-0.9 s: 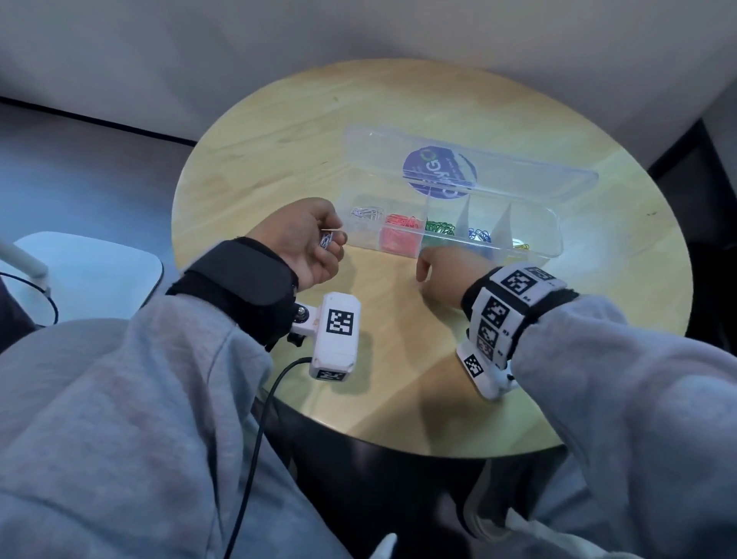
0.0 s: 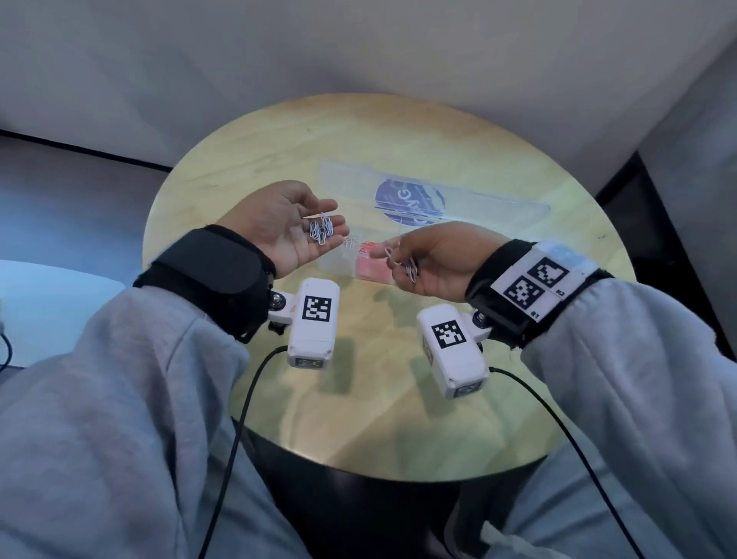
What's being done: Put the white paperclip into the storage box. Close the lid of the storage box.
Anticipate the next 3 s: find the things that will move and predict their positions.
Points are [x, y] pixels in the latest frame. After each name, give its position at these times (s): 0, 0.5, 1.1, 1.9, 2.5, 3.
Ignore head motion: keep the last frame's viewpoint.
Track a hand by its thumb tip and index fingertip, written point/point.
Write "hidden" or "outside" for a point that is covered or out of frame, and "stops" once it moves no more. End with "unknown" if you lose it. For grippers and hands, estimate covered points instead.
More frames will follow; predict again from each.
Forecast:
bunch of white paperclips: [320, 229] [316, 210] hidden hidden hidden hidden
bunch of white paperclips: [409, 267] [361, 213] hidden hidden hidden hidden
clear plastic storage box with hinged lid: [428, 231] [428, 231] [428, 231] [425, 255] stops
left hand: [319, 205]/[340, 209] [306, 154]/[332, 191] [301, 147]/[305, 156] [348, 253]/[354, 228] [335, 250]/[337, 242] [342, 256]/[342, 242]
right hand: [392, 258]/[378, 252] [372, 218]/[356, 200] [407, 193]/[388, 184] [494, 287]/[480, 249] [495, 282]/[481, 244] [487, 282]/[480, 246]

